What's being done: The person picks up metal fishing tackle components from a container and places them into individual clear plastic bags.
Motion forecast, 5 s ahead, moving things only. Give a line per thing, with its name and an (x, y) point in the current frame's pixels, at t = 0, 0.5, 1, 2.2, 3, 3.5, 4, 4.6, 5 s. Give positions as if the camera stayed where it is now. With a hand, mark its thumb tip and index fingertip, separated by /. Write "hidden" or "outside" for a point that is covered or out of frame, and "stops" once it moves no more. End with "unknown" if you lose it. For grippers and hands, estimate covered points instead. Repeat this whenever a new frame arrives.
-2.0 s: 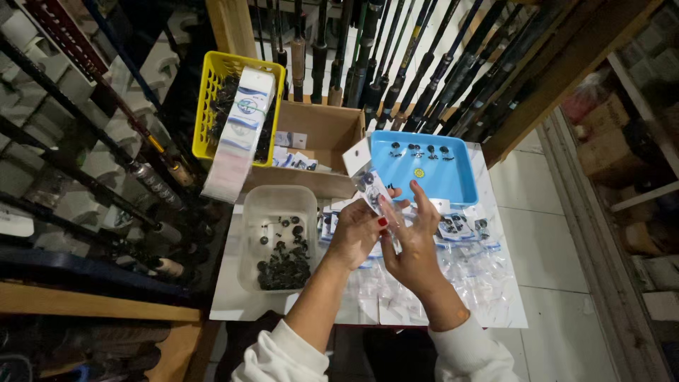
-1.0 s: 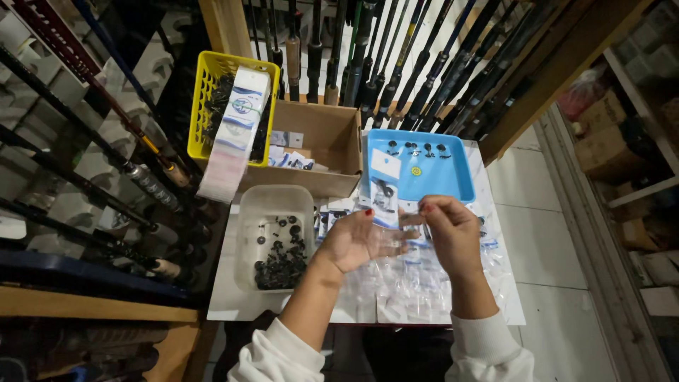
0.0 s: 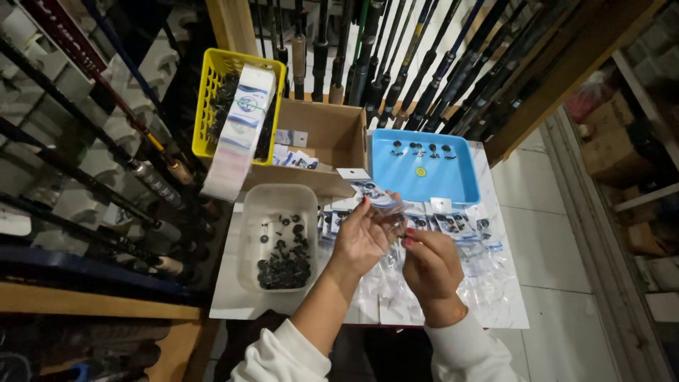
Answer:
clear plastic bag with blue-white card and tackle parts: (373, 194) (372, 194) (366, 188) (370, 188) (342, 176) (396, 220) (397, 237) stops
left hand: (365, 197)/(389, 192) (373, 207)/(394, 193) (376, 214)/(387, 189) (382, 217)/(398, 194) (355, 187)/(356, 188) (390, 243)/(367, 209) (357, 238)/(353, 213) (330, 268)/(329, 228) (326, 261)/(332, 235)
right hand: (406, 231)/(403, 242) (407, 210)/(410, 221) (393, 217)/(385, 204) (391, 220)/(387, 204) (436, 227)/(427, 234) (404, 234)/(405, 224) (399, 229)/(397, 223) (304, 142)/(308, 148) (306, 148)/(316, 155)

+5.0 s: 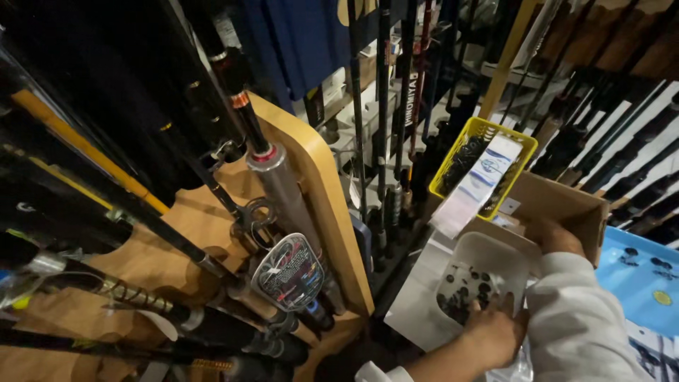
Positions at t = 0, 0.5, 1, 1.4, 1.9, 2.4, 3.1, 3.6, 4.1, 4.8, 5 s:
clear plastic bag with blue-white logo card: hidden (550, 217) (598, 228) (523, 212) (515, 223) (524, 217) (582, 208) (604, 231) (544, 305) (605, 308) (574, 286)
left hand: (514, 335)/(526, 312) (546, 356)/(550, 315) (582, 376)/(578, 328) (552, 361)/(556, 309) (525, 356)/(526, 304) (535, 358)/(535, 312) (551, 364)/(541, 309) (570, 330)/(546, 271) (550, 279)/(564, 278) (633, 349)/(642, 293) (592, 315)/(583, 267)
right hand: (517, 217)/(522, 226) (588, 214)/(587, 212) (620, 231)/(622, 235) (519, 214)/(519, 210) (548, 222)/(544, 218) (541, 237)/(536, 230) (594, 218)/(597, 223) (620, 238)/(610, 244) (580, 348)/(585, 350) (668, 357)/(675, 367) (663, 348)/(654, 348)

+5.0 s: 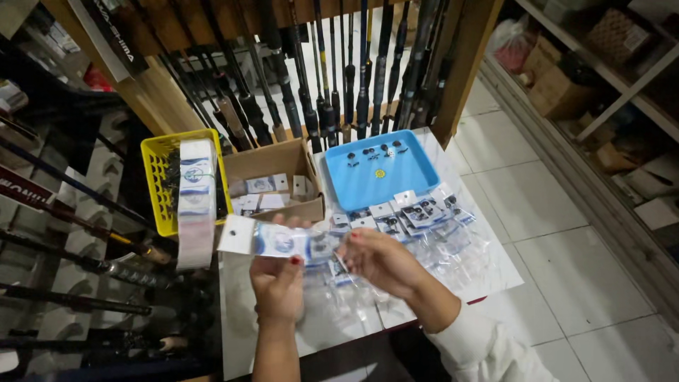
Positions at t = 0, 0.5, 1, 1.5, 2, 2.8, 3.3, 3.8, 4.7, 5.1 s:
clear plastic bag with blue-white logo card: (280, 242) (250, 241) (250, 237) (340, 236) (375, 243) (360, 236) (360, 238) (353, 238) (309, 234) (306, 234)
bunch of small black tackle components: (352, 159) (352, 159) (351, 165) (351, 214) (390, 222) (375, 216) (371, 220) (365, 222) (322, 217) (311, 214)
left hand: (297, 257)/(280, 220) (251, 250)/(257, 228) (248, 247)/(259, 224) (341, 252)/(344, 226) (380, 257)/(385, 232) (354, 242)/(369, 224) (365, 249)/(370, 229) (357, 247)/(366, 226) (313, 242)/(312, 213) (312, 238)/(309, 211)
right hand: (352, 236)/(349, 240) (361, 158)/(362, 161) (357, 170)/(363, 170) (368, 220)/(367, 217) (396, 234)/(395, 228) (392, 227)/(390, 224) (384, 232)/(382, 227) (388, 226)/(388, 223) (372, 248)/(370, 235) (360, 233)/(360, 228)

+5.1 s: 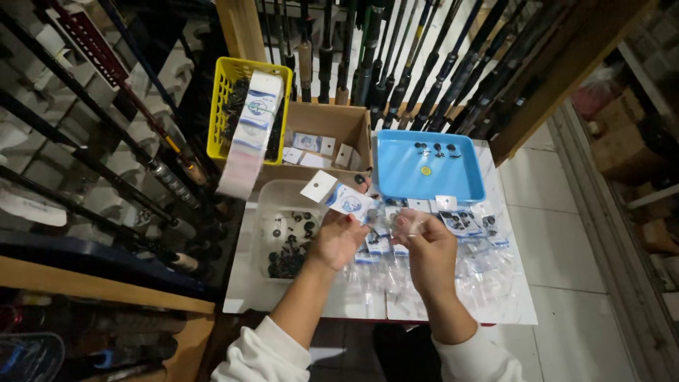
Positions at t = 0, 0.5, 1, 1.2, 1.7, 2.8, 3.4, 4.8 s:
clear plastic bag with blue-white logo card: (349, 203) (365, 208) (375, 210) (377, 209) (378, 209) (386, 215) (387, 210) (402, 217)
bunch of small black tackle components: (362, 185) (378, 190) (390, 193) (393, 193) (390, 195) (404, 198) (404, 196) (422, 212)
left hand: (357, 208)/(359, 181) (363, 219)/(383, 188) (367, 220)/(394, 193) (371, 222)/(397, 193) (371, 222)/(398, 194) (381, 230)/(403, 200) (387, 228)/(404, 204) (412, 227)/(413, 221)
right hand: (401, 220)/(401, 215) (412, 224)/(414, 229) (428, 243)/(418, 230) (421, 244)/(408, 230) (421, 245)/(410, 235) (410, 249)/(399, 229) (467, 238)/(459, 237) (422, 229)/(423, 220)

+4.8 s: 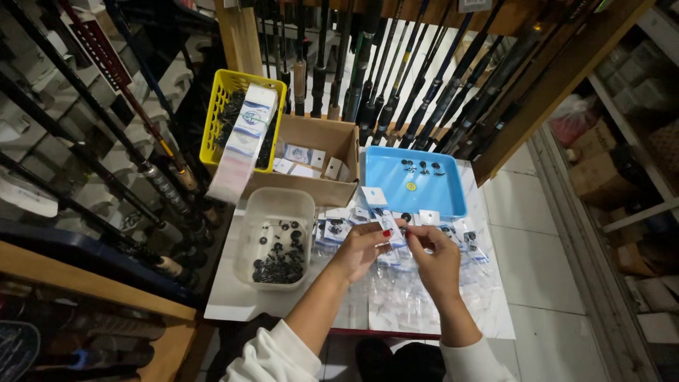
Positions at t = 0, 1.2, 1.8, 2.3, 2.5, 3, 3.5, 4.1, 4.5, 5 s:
clear plastic bag with blue-white logo card: (385, 223) (363, 208) (374, 217) (366, 214) (364, 214) (373, 220) (364, 212) (366, 213) (371, 215) (372, 217)
bunch of small black tackle components: (404, 219) (374, 220) (388, 223) (373, 215) (372, 214) (374, 219) (367, 214) stops
left hand: (394, 232)/(395, 226) (360, 209)/(374, 203) (382, 231)/(392, 205) (364, 231)/(382, 202) (362, 230)/(380, 203) (376, 241)/(392, 208) (360, 225)/(379, 200) (364, 228)/(382, 201) (371, 234)/(389, 207) (373, 236)/(390, 208)
right hand: (404, 236)/(406, 228) (415, 237)/(415, 235) (414, 232)/(415, 236) (418, 246)/(409, 245) (412, 248)/(398, 242) (401, 245)/(393, 229) (407, 251)/(395, 244) (407, 248)/(394, 245) (402, 246)/(394, 232) (404, 245)/(391, 231)

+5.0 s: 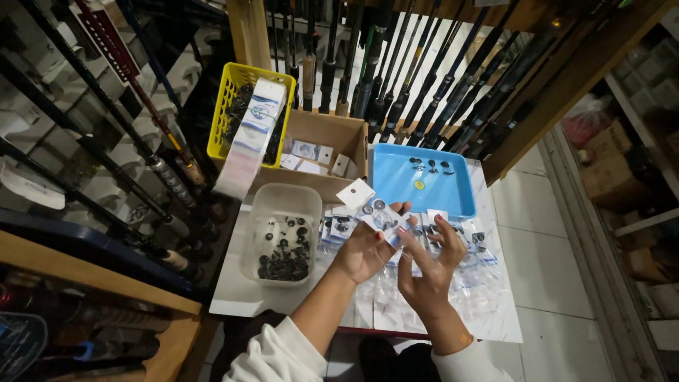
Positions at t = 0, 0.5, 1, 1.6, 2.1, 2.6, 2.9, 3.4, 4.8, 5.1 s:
clear plastic bag with blue-white logo card: (380, 216) (383, 218) (374, 212) (386, 219) (364, 205) (364, 203) (378, 211) (376, 211) stops
bunch of small black tackle components: (377, 210) (380, 213) (370, 208) (383, 212) (361, 200) (361, 198) (374, 206) (372, 207) stops
left hand: (380, 236)/(399, 208) (387, 241)/(403, 212) (366, 222)/(392, 200) (386, 232)/(401, 206) (366, 212)/(377, 191) (365, 212)/(377, 190) (385, 229)/(393, 197) (386, 232)/(391, 196) (375, 228)/(383, 193) (377, 230)/(386, 195)
right hand: (412, 246)/(400, 232) (409, 246)/(401, 229) (432, 247)/(436, 243) (414, 236)/(421, 223) (438, 236)/(439, 224) (435, 239)/(436, 230) (422, 239)/(427, 233) (420, 237)/(421, 232) (414, 250)/(410, 229) (407, 253)/(405, 232)

